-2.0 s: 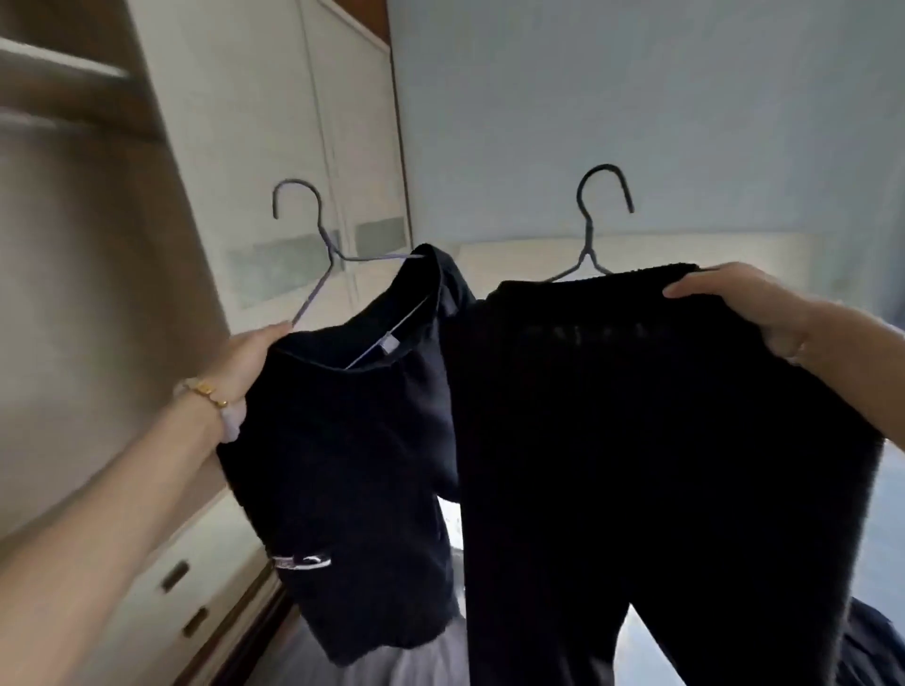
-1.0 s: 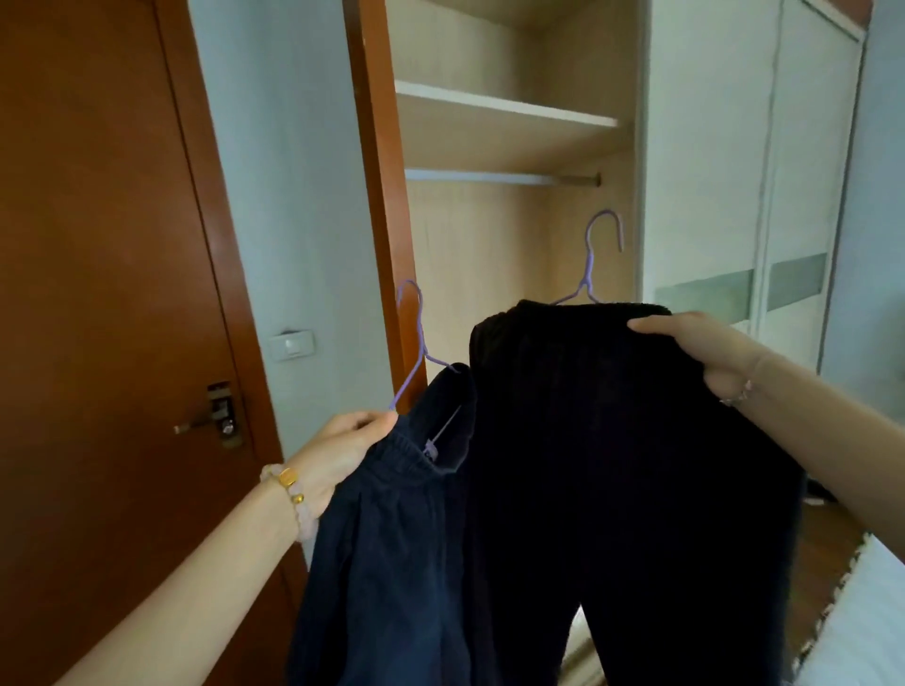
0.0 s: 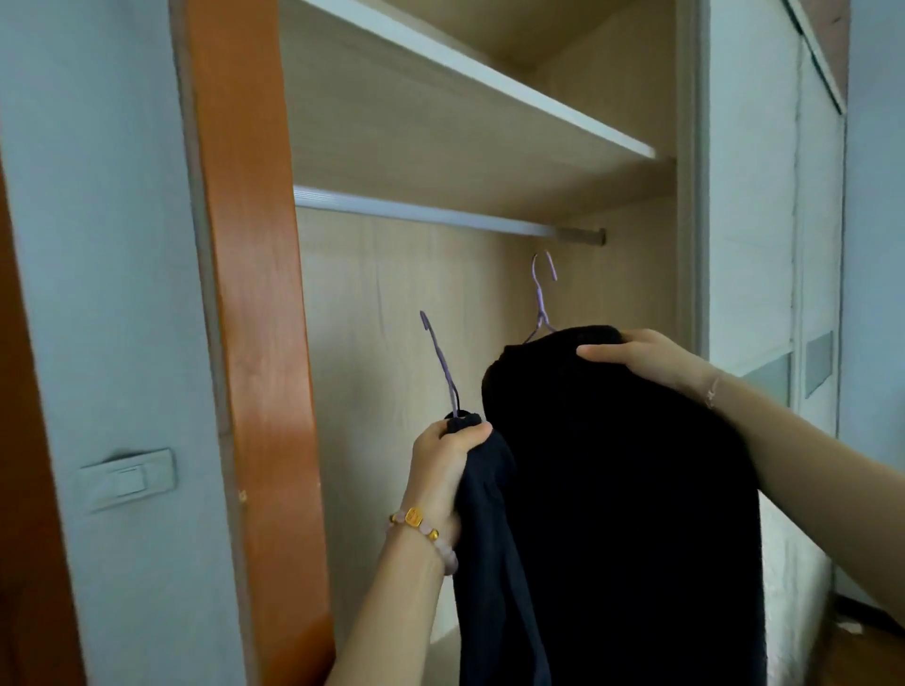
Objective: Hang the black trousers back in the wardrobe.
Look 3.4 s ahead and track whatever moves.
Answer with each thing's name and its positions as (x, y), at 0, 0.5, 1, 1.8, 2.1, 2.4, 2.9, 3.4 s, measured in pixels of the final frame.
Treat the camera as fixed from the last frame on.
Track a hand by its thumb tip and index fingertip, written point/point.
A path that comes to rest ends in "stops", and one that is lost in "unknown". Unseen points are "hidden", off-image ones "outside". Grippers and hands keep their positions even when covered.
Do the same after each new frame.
navy top on a purple hanger: (495, 594) (400, 488) (283, 435) (310, 443) (310, 457) (304, 469) (317, 502) (333, 454)
black trousers on a purple hanger: (629, 545) (510, 443) (434, 411) (405, 398) (412, 416) (438, 419) (450, 463) (449, 446)
left hand: (495, 428)/(493, 431) (425, 348)/(420, 355) (370, 253)/(345, 262) (360, 278)/(364, 283) (363, 283)/(363, 286) (352, 289)/(353, 287) (369, 376)/(344, 354) outside
right hand: (578, 352)/(578, 358) (492, 305)/(491, 315) (431, 274)/(417, 284) (406, 237)/(401, 245) (422, 277)/(415, 280) (443, 276)/(436, 278) (483, 332)/(471, 314) (572, 662)/(558, 643)

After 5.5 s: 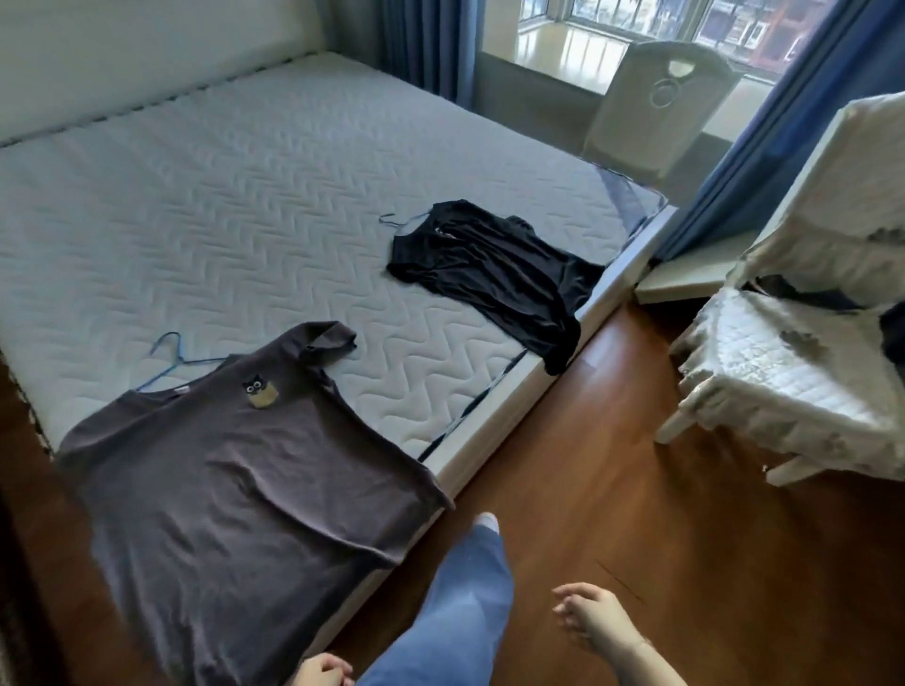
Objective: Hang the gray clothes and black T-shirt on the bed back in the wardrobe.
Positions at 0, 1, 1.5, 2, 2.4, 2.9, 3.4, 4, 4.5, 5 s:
gray cat T-shirt on a blue hanger: (240, 502) (240, 502) (240, 502) (240, 502) (240, 502) (240, 502) (240, 502) (293, 479) (277, 492) (226, 464)
black Li-Ning T-shirt on a blue hanger: (502, 276) (502, 276) (502, 276) (476, 286) (480, 281) (447, 235) (354, 311) (362, 340) (353, 328) (306, 257)
left hand: outside (434, 368)/(453, 371) (413, 329)/(416, 310) (415, 325)/(405, 319) (418, 326)/(408, 325) (389, 316)/(376, 312) (194, 390)/(171, 389) (160, 387)/(148, 376) (140, 394)/(132, 406) (8, 359)/(23, 385)
right hand: (575, 615)/(559, 612) (529, 262)/(519, 264) (440, 223)/(431, 224) (430, 220)/(420, 219) (429, 211)/(431, 217) (397, 154)/(395, 160) (289, 251)/(287, 259) (301, 291)/(298, 297) (294, 278)/(287, 283) (225, 172)/(224, 179)

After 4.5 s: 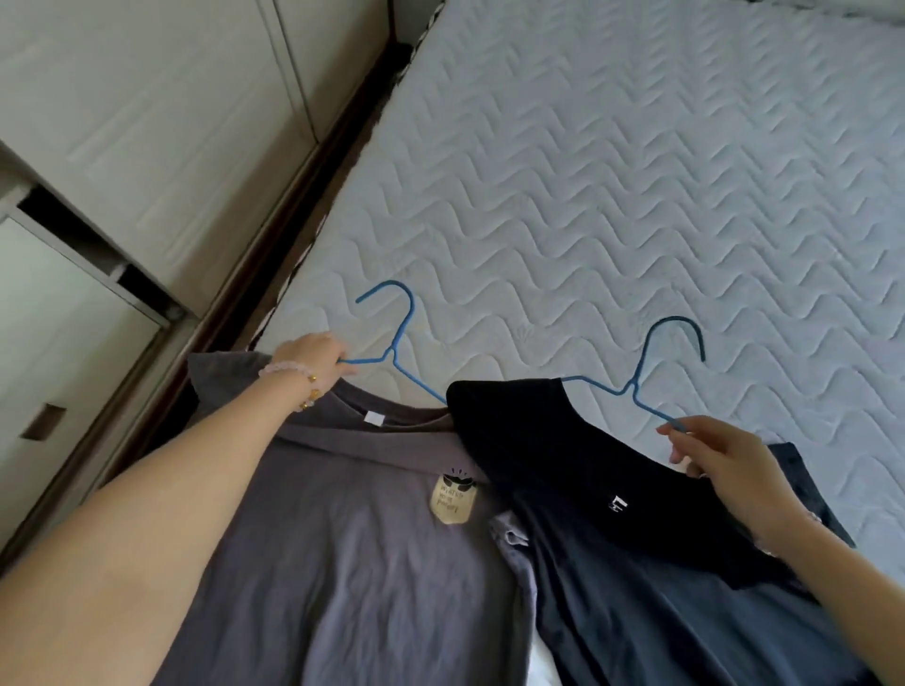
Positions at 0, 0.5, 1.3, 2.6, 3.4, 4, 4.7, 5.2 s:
gray cat T-shirt on a blue hanger: (361, 566) outside hidden hidden outside hidden hidden hidden
black Li-Ning T-shirt on a blue hanger: (651, 566) (680, 555) hidden outside outside outside hidden hidden
left hand: (357, 361)/(335, 372) outside unknown
right hand: (672, 439)/(654, 440) outside unknown

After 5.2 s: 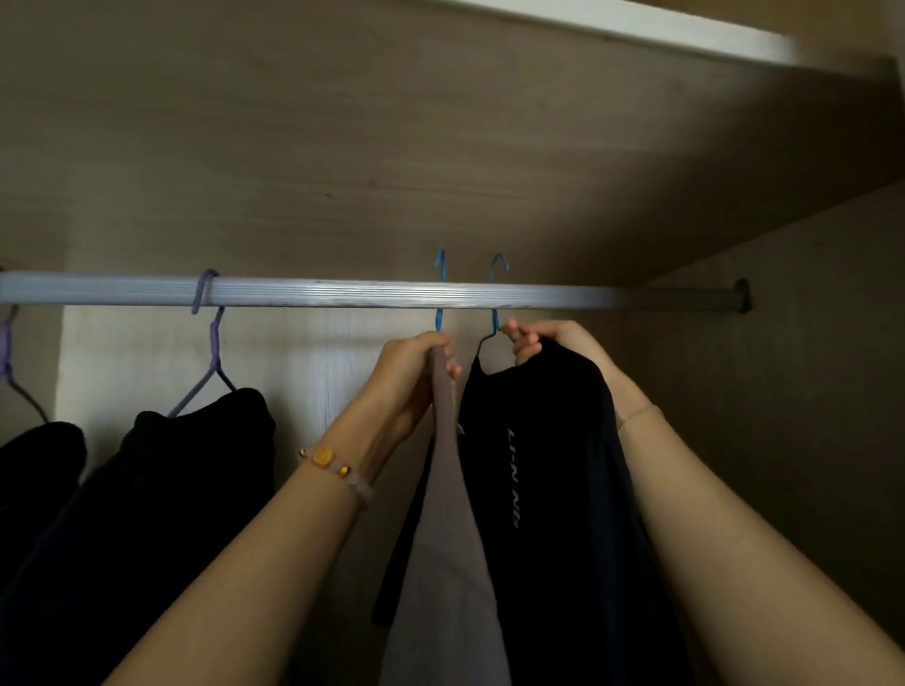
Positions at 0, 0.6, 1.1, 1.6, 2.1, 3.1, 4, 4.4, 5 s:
black trousers on a purple hanger: (156, 516) (156, 516) (156, 516) (156, 516) (156, 516) outside (164, 572) stops
gray cat T-shirt on a blue hanger: (445, 566) (441, 592) (441, 684) outside outside outside outside outside outside
black Li-Ning T-shirt on a blue hanger: (559, 523) (556, 564) (561, 600) (533, 645) (535, 657) (535, 657) (535, 657) (563, 593) (598, 608)
left hand: (451, 335)/(450, 348) (444, 381)/(449, 396) (442, 382)/(451, 386) (431, 438)/(450, 451) (209, 448)/(248, 421) (140, 501)/(170, 434) (240, 400)/(242, 321) (386, 385)/(386, 410) (437, 435)/(378, 386)
right hand: (509, 335)/(512, 323) (518, 388)/(505, 374) (537, 408)/(523, 395) (539, 453)/(529, 406) (553, 452)/(555, 385) (315, 481)/(375, 427) (397, 389)/(412, 333) (561, 433)/(545, 403) (590, 426)/(571, 419)

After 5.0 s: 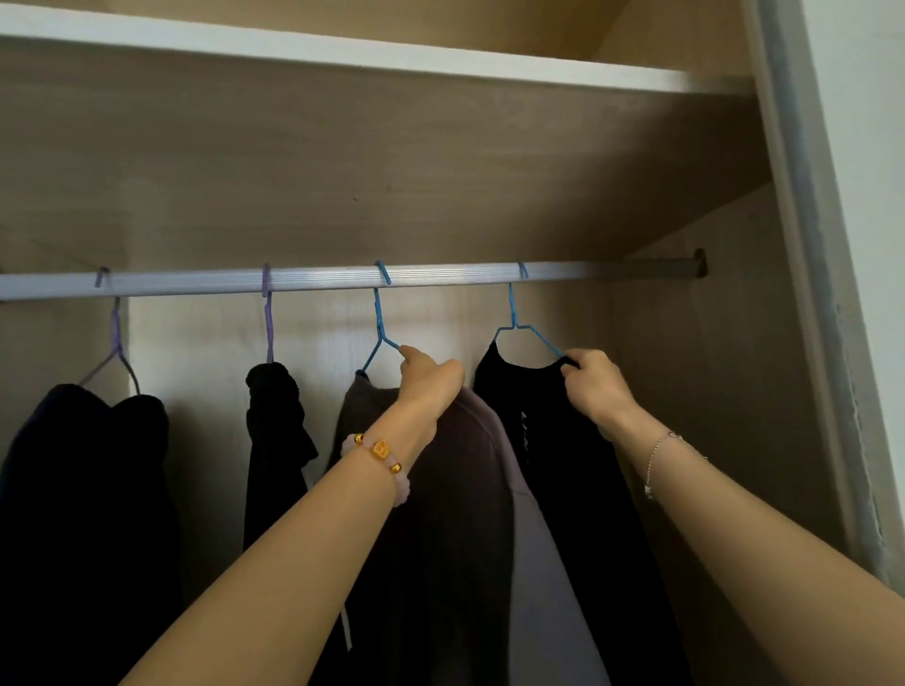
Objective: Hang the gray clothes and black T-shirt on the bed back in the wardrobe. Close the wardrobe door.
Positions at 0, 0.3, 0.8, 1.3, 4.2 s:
gray cat T-shirt on a blue hanger: (467, 552) (457, 563) (465, 565) (493, 538) (410, 599)
black Li-Ning T-shirt on a blue hanger: (587, 523) (583, 532) (609, 531) (607, 509) (571, 573)
left hand: (449, 375)/(401, 345) (445, 382)/(402, 346) (443, 377)/(413, 347) (477, 379)/(460, 350) unknown
right hand: (566, 366)/(553, 364) (594, 365)/(577, 360) (597, 362)/(586, 365) (595, 359)/(581, 374) unknown

